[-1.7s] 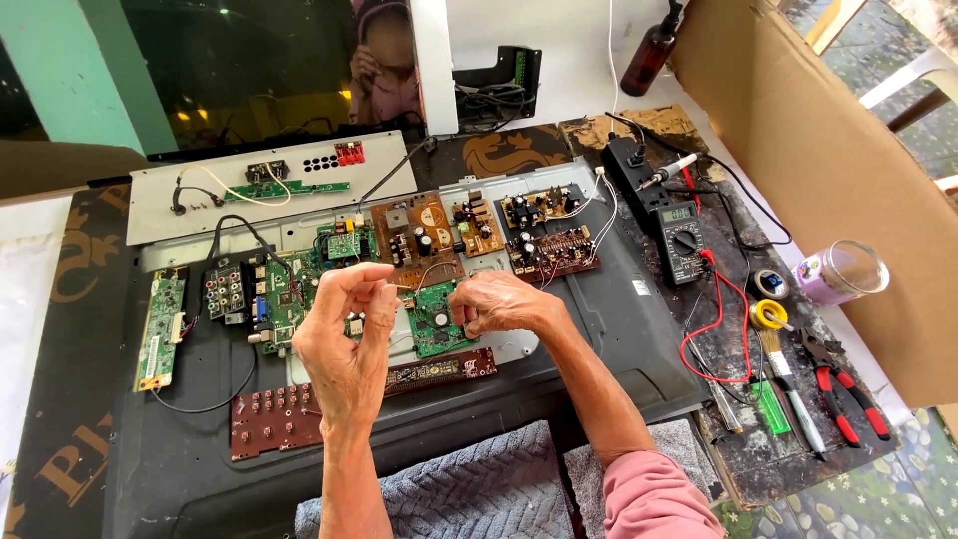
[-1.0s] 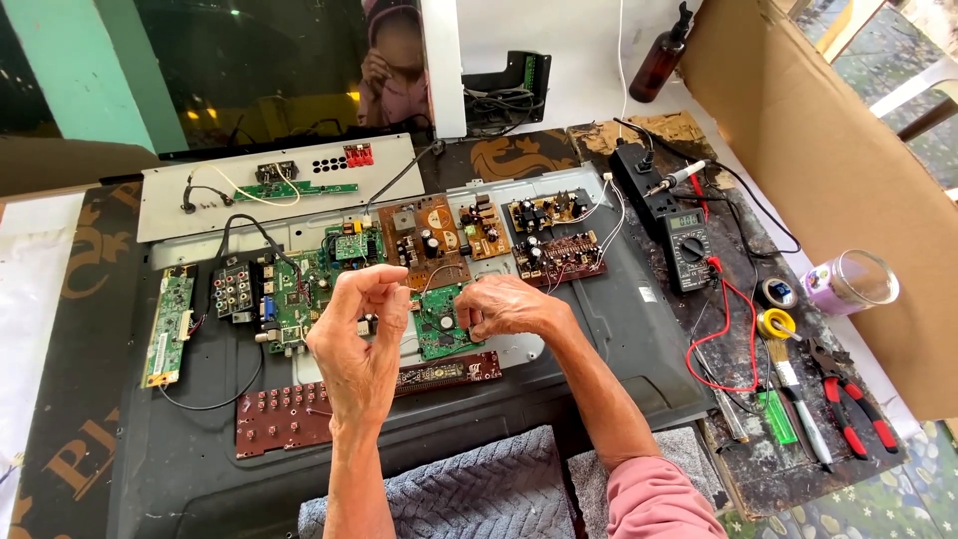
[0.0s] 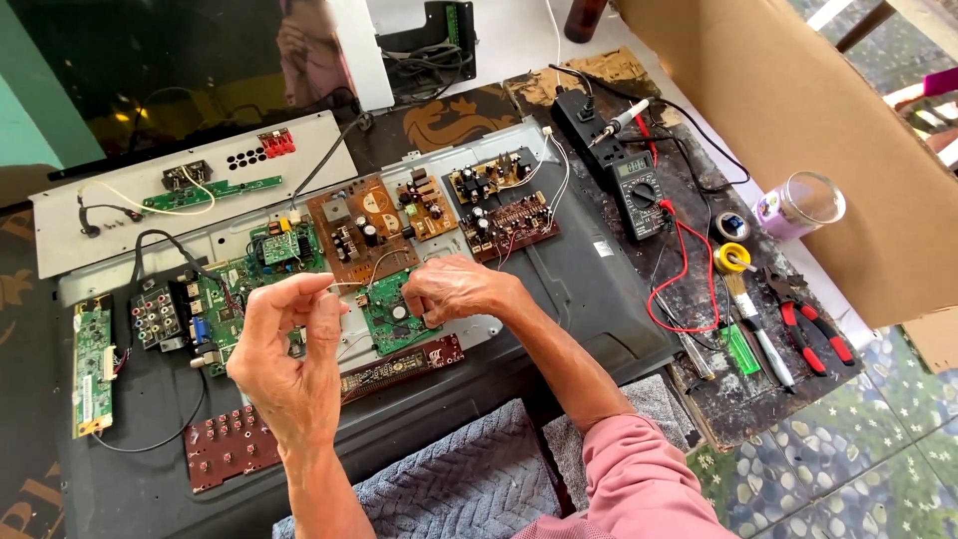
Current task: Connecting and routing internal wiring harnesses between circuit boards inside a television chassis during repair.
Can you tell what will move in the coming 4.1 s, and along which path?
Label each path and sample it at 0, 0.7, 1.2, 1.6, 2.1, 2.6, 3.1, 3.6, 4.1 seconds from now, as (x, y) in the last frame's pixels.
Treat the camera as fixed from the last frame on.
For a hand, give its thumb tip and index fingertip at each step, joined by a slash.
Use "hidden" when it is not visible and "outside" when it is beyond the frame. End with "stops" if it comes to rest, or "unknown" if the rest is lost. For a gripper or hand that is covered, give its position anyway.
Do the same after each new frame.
left hand: (327, 292)/(323, 282) (302, 290)/(310, 291) (286, 293)/(290, 291) (280, 298)/(283, 296) (255, 308)/(259, 308) (212, 329)/(214, 323) (31, 459)/(34, 428) outside outside
right hand: (435, 321)/(424, 315) (441, 230)/(436, 229) (438, 243)/(438, 243) (428, 254)/(417, 250) (416, 265)/(397, 250) (369, 305)/(340, 298) (378, 270)/(377, 273) (358, 273)/(353, 274) (350, 270)/(348, 270)

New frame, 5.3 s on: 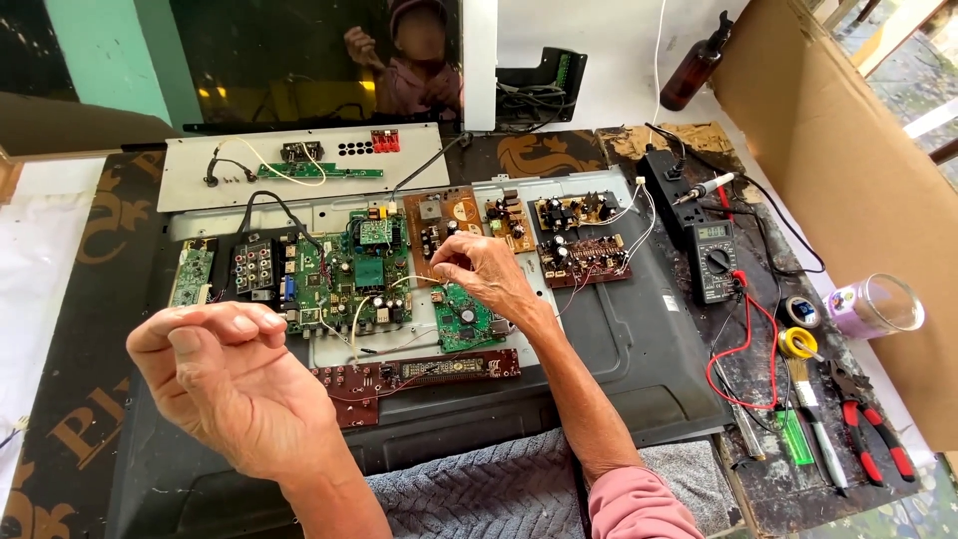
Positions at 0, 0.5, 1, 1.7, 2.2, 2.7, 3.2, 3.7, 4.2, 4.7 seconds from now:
left hand: (186, 334)/(201, 328) (186, 338)/(202, 329) (228, 314)/(238, 307) (217, 329)/(225, 317) (165, 346)/(185, 334) (173, 377)/(208, 355) (234, 331)/(251, 326) (254, 313)/(271, 330) (251, 314)/(264, 324) (344, 268)/(335, 265)
right hand: (437, 266)/(434, 270) (434, 270)/(433, 273) (474, 236)/(474, 235) (461, 245)/(450, 233) (460, 245)/(451, 231) (466, 228)/(499, 213) (436, 235)/(427, 231) (431, 243)/(427, 243) stops

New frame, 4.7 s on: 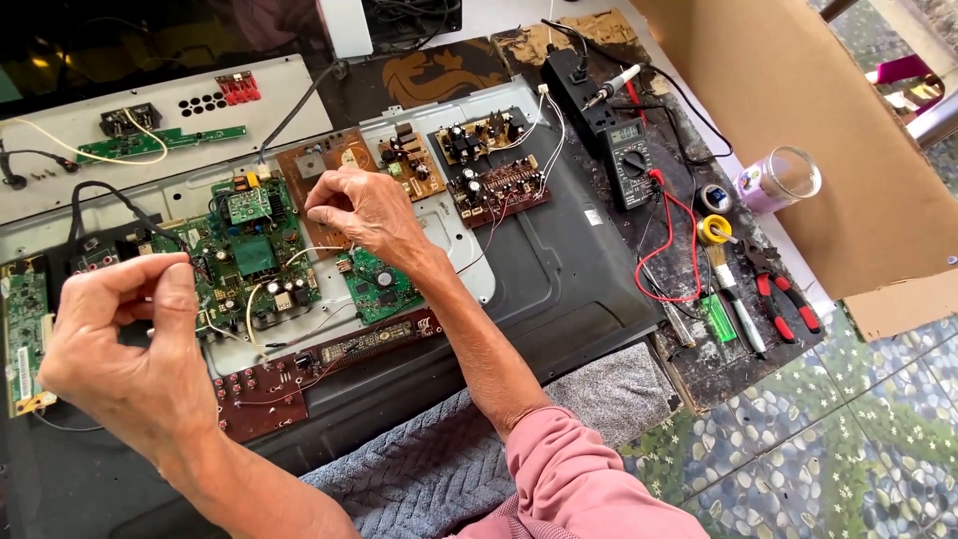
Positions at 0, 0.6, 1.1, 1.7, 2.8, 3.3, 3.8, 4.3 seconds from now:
left hand: (173, 260)/(163, 258) (170, 259)/(175, 259) (191, 250)/(192, 252) (191, 249)/(187, 250) (249, 240)/(252, 241) (210, 265)/(224, 271) (171, 274)/(218, 290) (178, 275)/(206, 289)
right hand: (310, 210)/(309, 209) (325, 198)/(328, 194) stops

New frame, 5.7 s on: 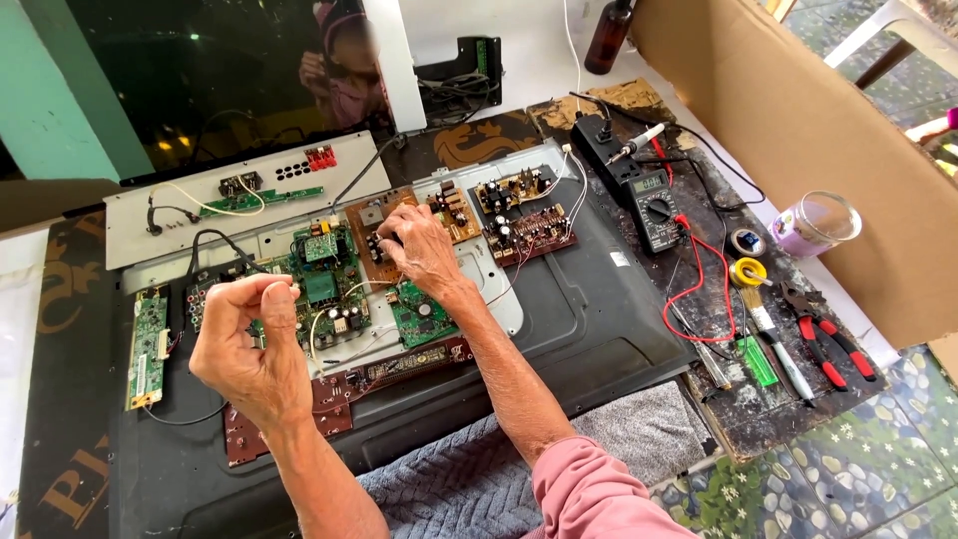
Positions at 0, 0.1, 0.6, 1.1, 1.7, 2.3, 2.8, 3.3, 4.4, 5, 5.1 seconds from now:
left hand: (279, 276)/(280, 285) (280, 276)/(282, 285) (273, 285)/(275, 287) (279, 274)/(288, 285) (284, 273)/(286, 274) (280, 280)/(289, 288) (278, 277)/(285, 282) (291, 266)/(294, 271) (284, 299)/(289, 308) stops
right hand: (380, 240)/(379, 234) (380, 240)/(379, 234) (380, 241)/(383, 232) (380, 239)/(378, 233) (379, 240)/(376, 234) (379, 239)/(376, 233) (380, 239)/(376, 233) (381, 239)/(377, 233) (356, 282)/(352, 282) (357, 287)/(357, 283) (360, 286)/(360, 283)

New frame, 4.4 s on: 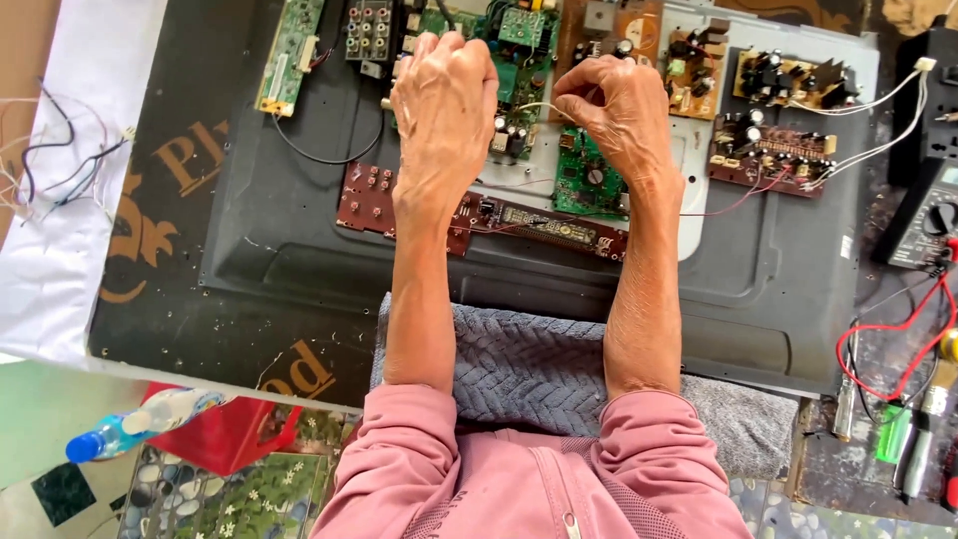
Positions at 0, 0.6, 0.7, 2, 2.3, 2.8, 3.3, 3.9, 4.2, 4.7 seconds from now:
cream-colored wire: (512, 109) (522, 105) (516, 106) (530, 108) (533, 111) (535, 110) (520, 118) (528, 112) (524, 110) (519, 108)
left hand: (480, 77)/(481, 91) (491, 75)/(488, 89) (479, 82)/(486, 95) (523, 100)/(509, 83) (552, 70)/(549, 60) (515, 45)/(534, 43) (515, 39)/(524, 65) (551, 7)/(536, 25) outside/(534, 13) (498, 30)/(517, 32)
right hand: (562, 101)/(557, 99) (548, 107)/(551, 103) (549, 107)/(552, 104) (548, 108)/(556, 105) (548, 107)/(557, 109) (552, 108)/(559, 109) (550, 109)/(556, 110) (564, 104)/(561, 109) (562, 99)/(559, 106) (639, 58)/(639, 54)

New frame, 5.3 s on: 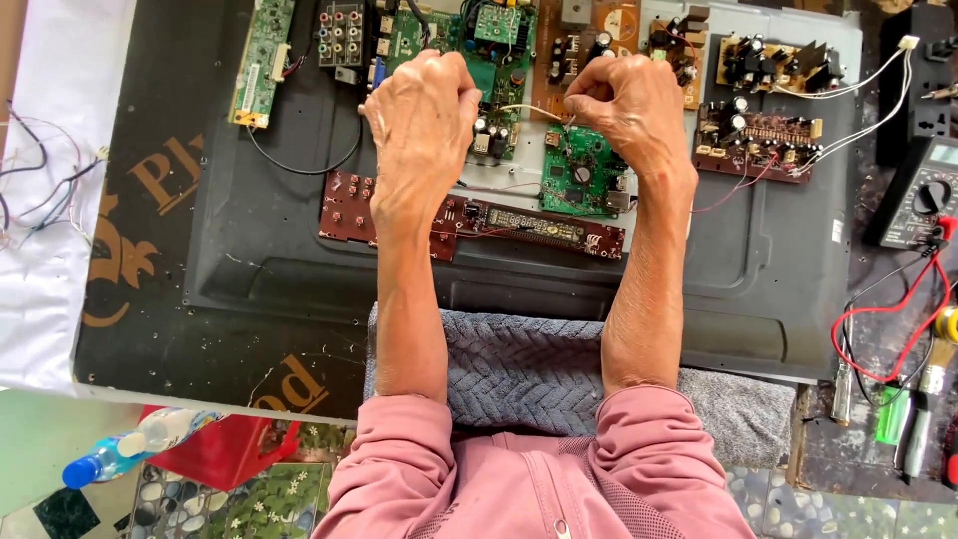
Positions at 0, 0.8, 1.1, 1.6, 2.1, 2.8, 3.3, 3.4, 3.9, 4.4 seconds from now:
cream-colored wire: (493, 111) (466, 115) (463, 113) (468, 116) (474, 115) (477, 113) (480, 116) (478, 113) (477, 113) (466, 120)
left hand: (473, 84)/(461, 102) (290, 29)/(311, 25) (375, 40)/(370, 49) (434, 64)/(413, 54) (425, 52)/(419, 65) (424, 50)/(418, 69) (423, 63)/(422, 67) (420, 76)/(425, 51) (382, 85)/(410, 47) (396, 93)/(395, 61)
right hand: (572, 98)/(568, 99) (530, 110)/(535, 106) (529, 111)/(533, 107) (530, 112)/(534, 107) (531, 111)/(536, 104) (535, 112)/(537, 106) (536, 110)/(537, 104) (535, 110)/(537, 105) (533, 108)/(531, 105) (431, 68)/(438, 46)

